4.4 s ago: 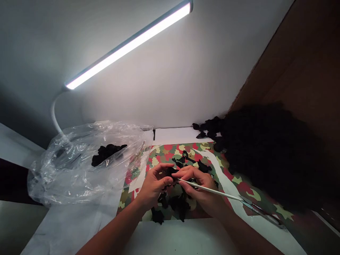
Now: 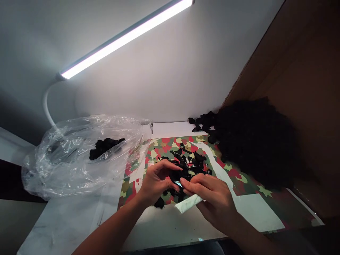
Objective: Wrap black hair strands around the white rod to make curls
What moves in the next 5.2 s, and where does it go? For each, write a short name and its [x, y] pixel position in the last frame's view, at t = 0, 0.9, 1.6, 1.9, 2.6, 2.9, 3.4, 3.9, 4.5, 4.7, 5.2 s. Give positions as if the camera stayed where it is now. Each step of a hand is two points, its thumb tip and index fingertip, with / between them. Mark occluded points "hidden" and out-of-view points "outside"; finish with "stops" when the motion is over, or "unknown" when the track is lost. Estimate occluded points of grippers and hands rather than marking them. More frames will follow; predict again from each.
white flat rod: [190, 203] [267, 178] [192, 153] [192, 158] [191, 160] [196, 146] [178, 162] [193, 159] [212, 154] [206, 152] [192, 163]
metal thread snips: [182, 185] [238, 186] [242, 189] stops
small black piece: [176, 175] [176, 169] [168, 162] [170, 163] [172, 166] [175, 170] [174, 170] [171, 165] [171, 167] [172, 166] [174, 166]
left hand: [184, 189]/[178, 170] [181, 178]/[179, 162] [168, 162]/[167, 159] [175, 166]/[172, 162] [178, 169]/[173, 167] [182, 174]/[176, 170] [181, 175]/[172, 167] [176, 168]/[166, 161] [174, 170]/[166, 161] [174, 170]/[167, 161] [176, 173]/[178, 158]
right hand: [190, 187]/[179, 182] [247, 166]/[231, 172] [174, 160]/[175, 162] [179, 163]/[177, 166] [180, 166]/[178, 169] [189, 153]/[189, 161] [186, 166]/[184, 167] unknown

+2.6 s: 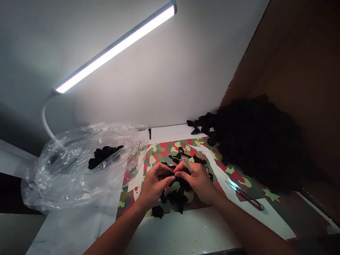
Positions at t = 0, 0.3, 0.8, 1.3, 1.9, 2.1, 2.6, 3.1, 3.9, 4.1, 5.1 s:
white flat rod: [188, 166] [192, 151] [176, 169] [189, 165] [209, 159] [202, 157] [189, 170] [189, 161] [179, 171] [182, 170] [191, 164]
left hand: [175, 177]/[170, 174] [179, 182]/[173, 177] [178, 182]/[169, 174] [172, 176]/[162, 168] [170, 178]/[162, 169] [170, 178]/[163, 168] [173, 180]/[174, 165] [174, 177]/[168, 173] [178, 182]/[165, 173] [174, 184]/[161, 171] [171, 176]/[162, 169]
right hand: [176, 173]/[175, 176] [186, 159]/[186, 167] [183, 172]/[181, 174] unknown

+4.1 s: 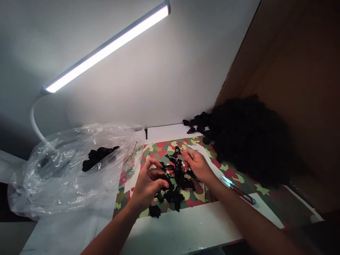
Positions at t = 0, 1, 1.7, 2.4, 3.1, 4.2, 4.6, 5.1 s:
white flat rod: [179, 169] [188, 163] [193, 159] [191, 162] [202, 150] [194, 163] [192, 172] [186, 167]
small black piece: [161, 174] [165, 173] [165, 175] [167, 171] [126, 154] hidden hidden hidden
left hand: [171, 183]/[159, 171] [169, 176]/[160, 169] [169, 176]/[161, 169] [167, 175]/[159, 163] [133, 156]/[133, 150] [167, 166]/[161, 160] [167, 168]/[161, 158] [170, 171]/[157, 149]

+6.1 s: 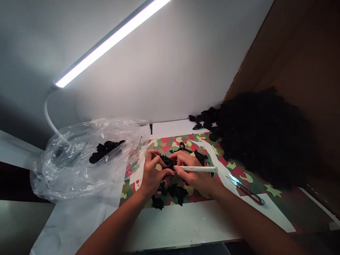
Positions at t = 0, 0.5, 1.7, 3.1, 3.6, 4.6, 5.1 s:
white flat rod: [197, 169] [189, 172] [170, 172] [179, 168] [178, 171] [169, 194] [174, 202]
left hand: [173, 166]/[164, 168] [170, 166]/[165, 172] [176, 170]/[168, 172] [171, 169]/[168, 161] [172, 170]/[170, 160] [170, 166]/[166, 163] [163, 164]/[158, 163]
right hand: [177, 165]/[183, 171] [183, 156]/[182, 164] [185, 164]/[178, 161] [174, 168]/[173, 167] [174, 164]/[178, 169] [171, 172]/[176, 181] [169, 181]/[177, 193]

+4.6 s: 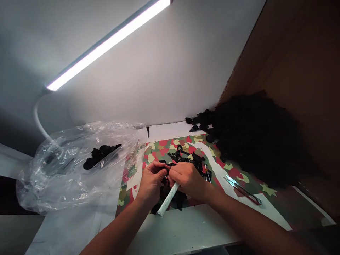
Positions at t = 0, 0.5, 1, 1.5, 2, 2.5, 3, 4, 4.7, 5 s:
white flat rod: [168, 199] [173, 208] [177, 167] [186, 159] [182, 178] [175, 180] [184, 153] [213, 157] [205, 172] [204, 173]
left hand: [169, 170]/[164, 167] [162, 168]/[156, 167] [160, 166]/[157, 158] [171, 172]/[166, 164] [169, 173]/[164, 171] [171, 171]/[169, 170] [169, 170]/[168, 174] [170, 175]/[164, 175] [171, 173]/[166, 173] [172, 174]/[167, 174]
right hand: [170, 175]/[175, 185] [168, 185]/[176, 197] [173, 161]/[175, 167] [171, 162]/[174, 173] [173, 166]/[167, 164] [173, 168]/[174, 176] [171, 160]/[175, 169] [193, 151]/[180, 160] [178, 173]/[183, 177] [179, 173]/[183, 179]

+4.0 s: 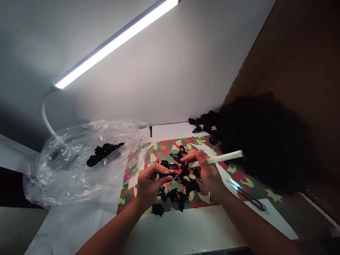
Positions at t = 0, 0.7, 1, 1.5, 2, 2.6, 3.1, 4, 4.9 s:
white flat rod: [217, 159] [208, 175] [207, 175] [209, 167] [204, 176] [202, 179] [199, 193] [199, 179] [199, 188]
left hand: [172, 176]/[166, 175] [173, 174]/[168, 174] [174, 175]/[169, 175] [173, 174]/[168, 174] [175, 176]/[165, 166] [175, 181]/[167, 171] [176, 180]/[166, 171] [172, 177]/[161, 164] [174, 175]/[171, 163]
right hand: [196, 152]/[183, 161] [181, 174]/[186, 178] [181, 174]/[185, 180] [184, 160]/[186, 166] [178, 173]/[181, 179] [176, 178]/[180, 182] [175, 175]/[169, 176] [184, 157]/[179, 162] [174, 168]/[175, 176]

